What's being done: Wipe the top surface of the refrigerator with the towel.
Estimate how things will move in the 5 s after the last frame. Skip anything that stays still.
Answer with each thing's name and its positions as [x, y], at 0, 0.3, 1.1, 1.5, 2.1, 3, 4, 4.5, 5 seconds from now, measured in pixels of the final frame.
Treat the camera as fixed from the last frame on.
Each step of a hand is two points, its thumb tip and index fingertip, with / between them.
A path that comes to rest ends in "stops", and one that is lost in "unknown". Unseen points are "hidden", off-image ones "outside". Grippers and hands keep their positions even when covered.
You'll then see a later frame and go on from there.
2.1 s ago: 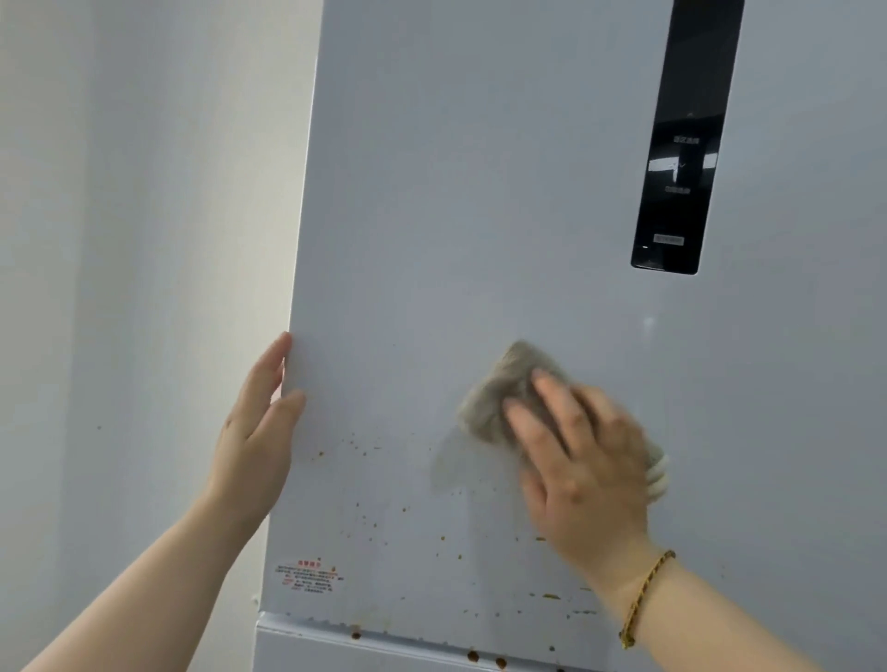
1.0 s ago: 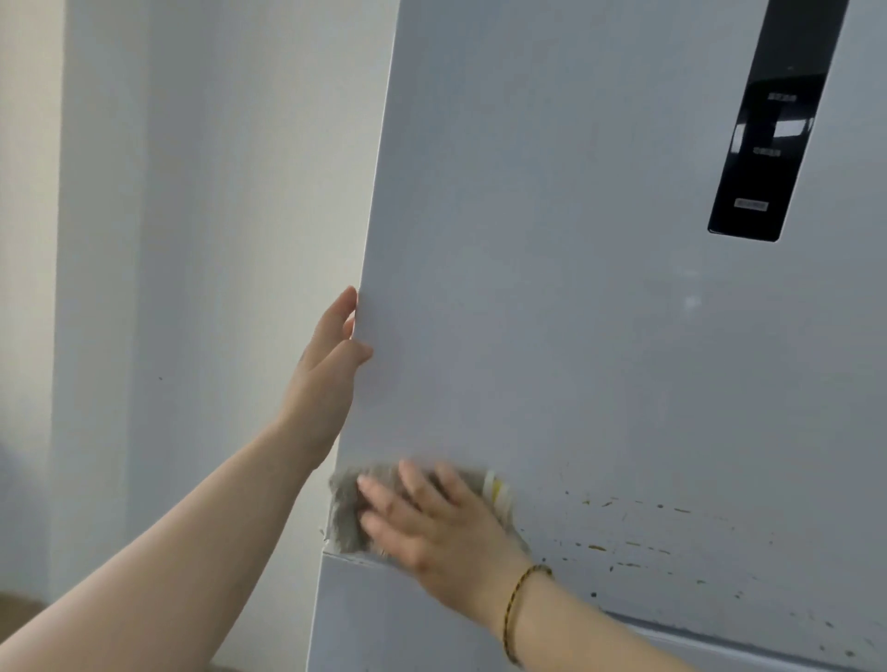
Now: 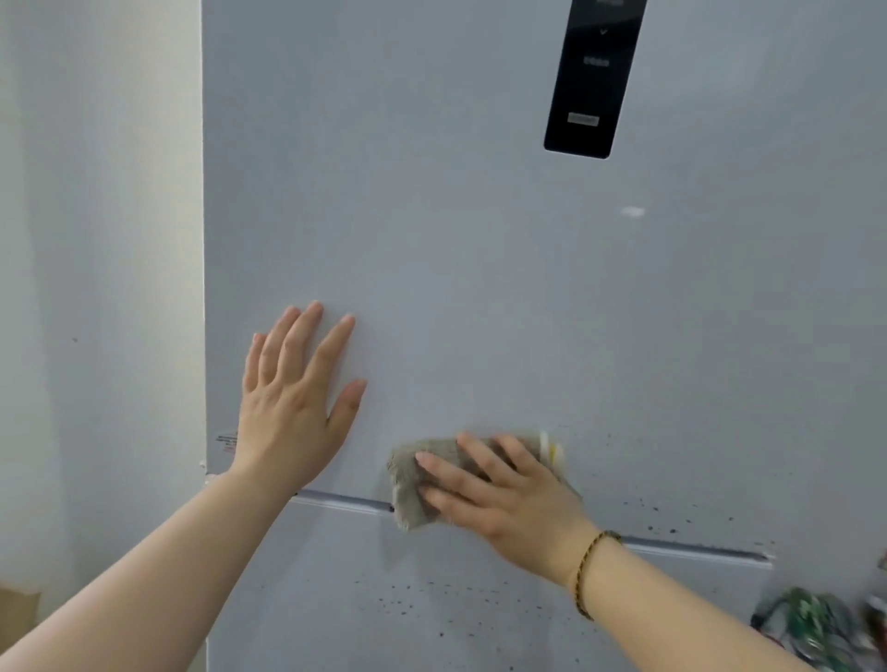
gray-beige towel with white trim: [474, 478] [539, 463] [711, 494] [752, 523] [790, 623] [598, 245] [345, 84] [401, 122] [301, 63]
left hand: [355, 371]/[340, 312] [375, 380]/[345, 322] [575, 436]/[546, 381] [574, 434]/[551, 379] [724, 532]/[750, 451] [327, 279]/[325, 221] [164, 232]/[191, 206] [145, 210]/[187, 199] [139, 153]/[185, 151]
right hand: [468, 477]/[429, 467] [536, 469]/[495, 450] [713, 489]/[665, 473] [768, 525]/[721, 494] [767, 616]/[733, 545] [622, 199]/[630, 174] [299, 106]/[323, 57] [387, 138]/[389, 98] [295, 85]/[283, 57]

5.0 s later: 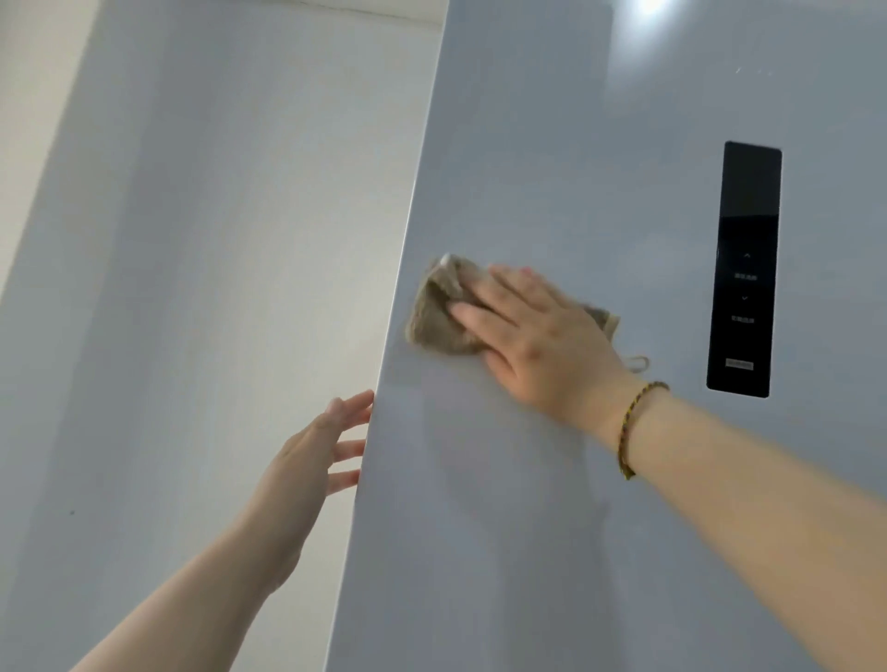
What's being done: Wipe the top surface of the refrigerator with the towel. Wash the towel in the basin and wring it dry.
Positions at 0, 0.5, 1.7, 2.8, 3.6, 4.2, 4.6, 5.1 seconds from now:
gray-beige towel with white trim: [485, 312] [406, 550] outside outside outside hidden hidden hidden
left hand: [337, 390]/[382, 389] [310, 423]/[367, 422] outside/[336, 617] outside outside unknown
right hand: [483, 331]/[462, 303] [395, 579]/[366, 526] outside outside outside unknown

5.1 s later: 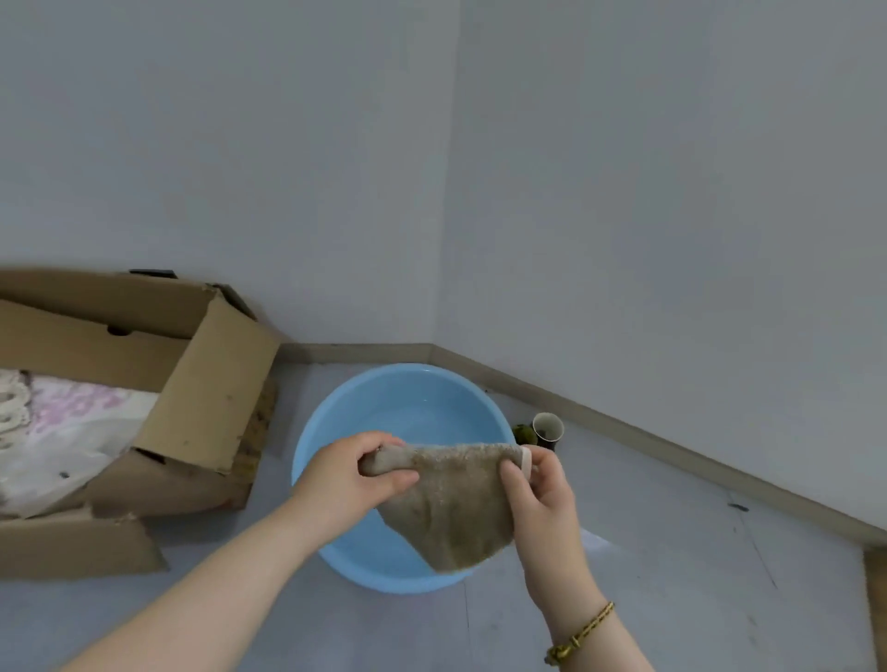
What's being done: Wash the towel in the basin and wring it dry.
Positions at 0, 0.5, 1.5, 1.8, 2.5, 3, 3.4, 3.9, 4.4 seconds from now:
gray-beige towel with white trim: [450, 499] [410, 486] [406, 474] [404, 481] [404, 492] [405, 480] [396, 491] [405, 471] [404, 464]
left hand: [422, 474]/[414, 460] [398, 456]/[387, 453] [399, 421]/[409, 448] [402, 423]/[410, 445] [398, 477]/[394, 462] [396, 436]/[399, 446] [396, 436]/[403, 459] [413, 444]/[415, 448] [388, 427]/[404, 451]
right hand: [498, 461]/[492, 461] [428, 469]/[436, 461] [417, 430]/[411, 449] [419, 433]/[411, 453] [416, 483]/[424, 472] [417, 471]/[414, 472] [406, 453]/[397, 470] [409, 470]/[403, 463] [388, 486]/[398, 465]

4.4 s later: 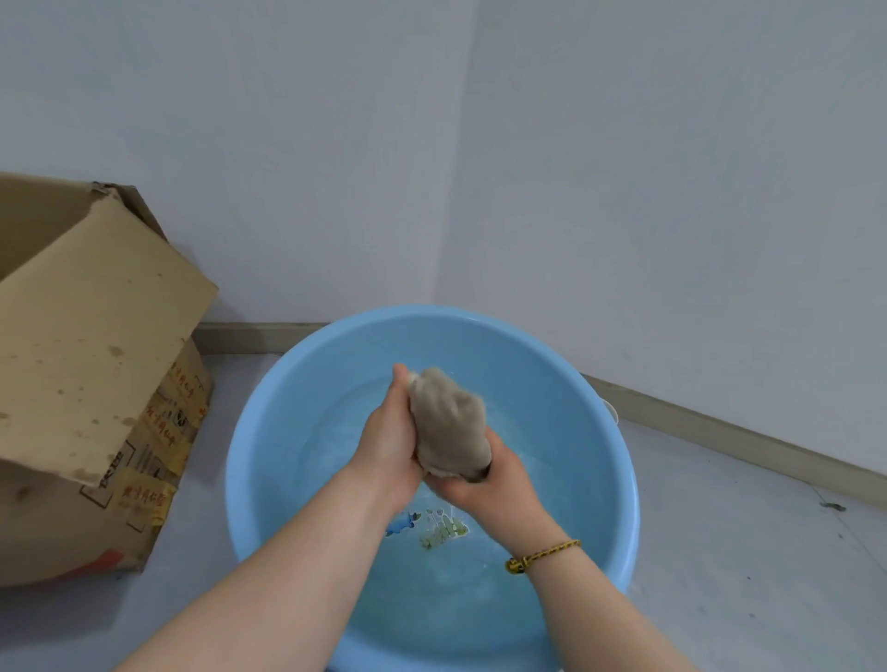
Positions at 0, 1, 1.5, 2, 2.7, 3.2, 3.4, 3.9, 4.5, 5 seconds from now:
gray-beige towel with white trim: [449, 427] [463, 462] [447, 457] [433, 448] [453, 476] [465, 464] [461, 471] [469, 424] hidden hidden
left hand: [415, 365]/[454, 393] [433, 497]/[444, 447] [449, 416]/[447, 430] [429, 377]/[422, 403] [485, 451]/[476, 410] [444, 459]/[454, 445] [419, 485]/[440, 465] [444, 433]/[454, 378] unknown
right hand: [418, 474]/[434, 433] [455, 487]/[465, 484] [473, 451]/[467, 434] [408, 495]/[425, 495] [488, 435]/[485, 425] [485, 458]/[486, 459] [459, 481]/[464, 482] [477, 462]/[486, 451] unknown

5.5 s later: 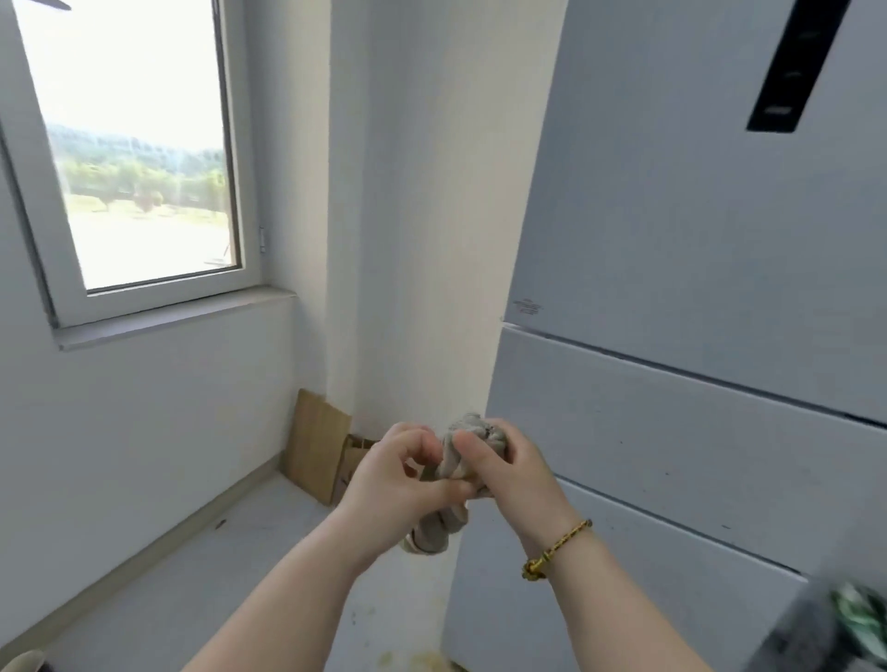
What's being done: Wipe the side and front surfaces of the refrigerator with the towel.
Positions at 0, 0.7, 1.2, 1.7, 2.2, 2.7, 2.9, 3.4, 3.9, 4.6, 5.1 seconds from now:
gray-beige towel with white trim: [452, 478] [696, 465] [759, 433] outside outside outside outside outside outside outside outside
left hand: [482, 493]/[451, 478] [651, 392]/[648, 395] [763, 394]/[757, 383] [877, 421]/outside outside outside outside outside outside outside outside
right hand: [448, 439]/[449, 439] [766, 457]/[753, 434] [782, 438]/[784, 425] outside outside outside outside outside outside outside outside

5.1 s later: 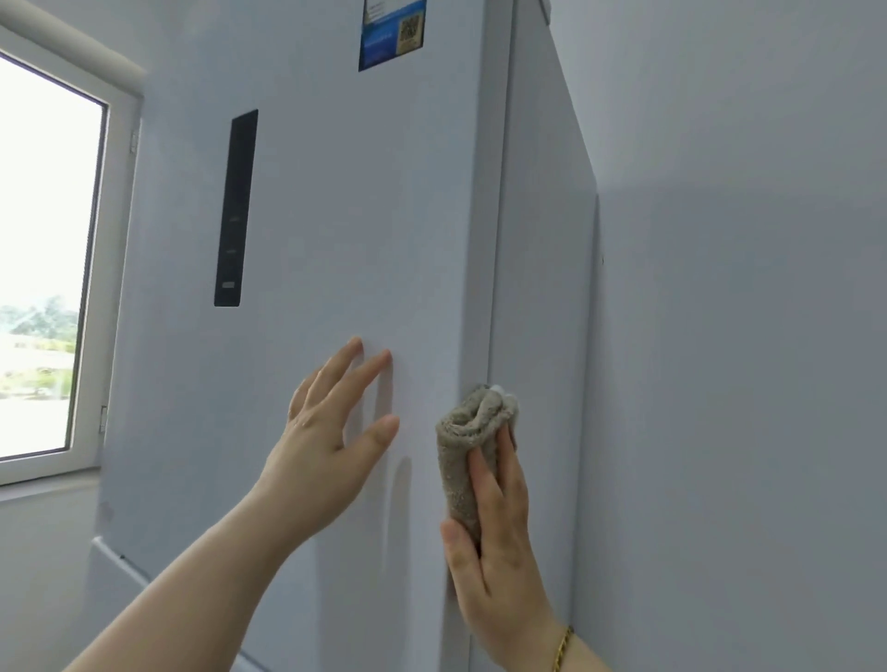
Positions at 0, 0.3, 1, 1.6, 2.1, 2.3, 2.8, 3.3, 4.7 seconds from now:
gray-beige towel with white trim: [471, 464] [475, 348] [470, 636] outside outside outside outside outside outside
left hand: [401, 412]/[393, 350] [372, 515]/[373, 441] [375, 607]/[356, 510] outside outside outside outside outside outside
right hand: [443, 508]/[463, 430] [447, 361]/[470, 289] [441, 630]/[476, 583] outside outside outside outside/[324, 648] outside outside

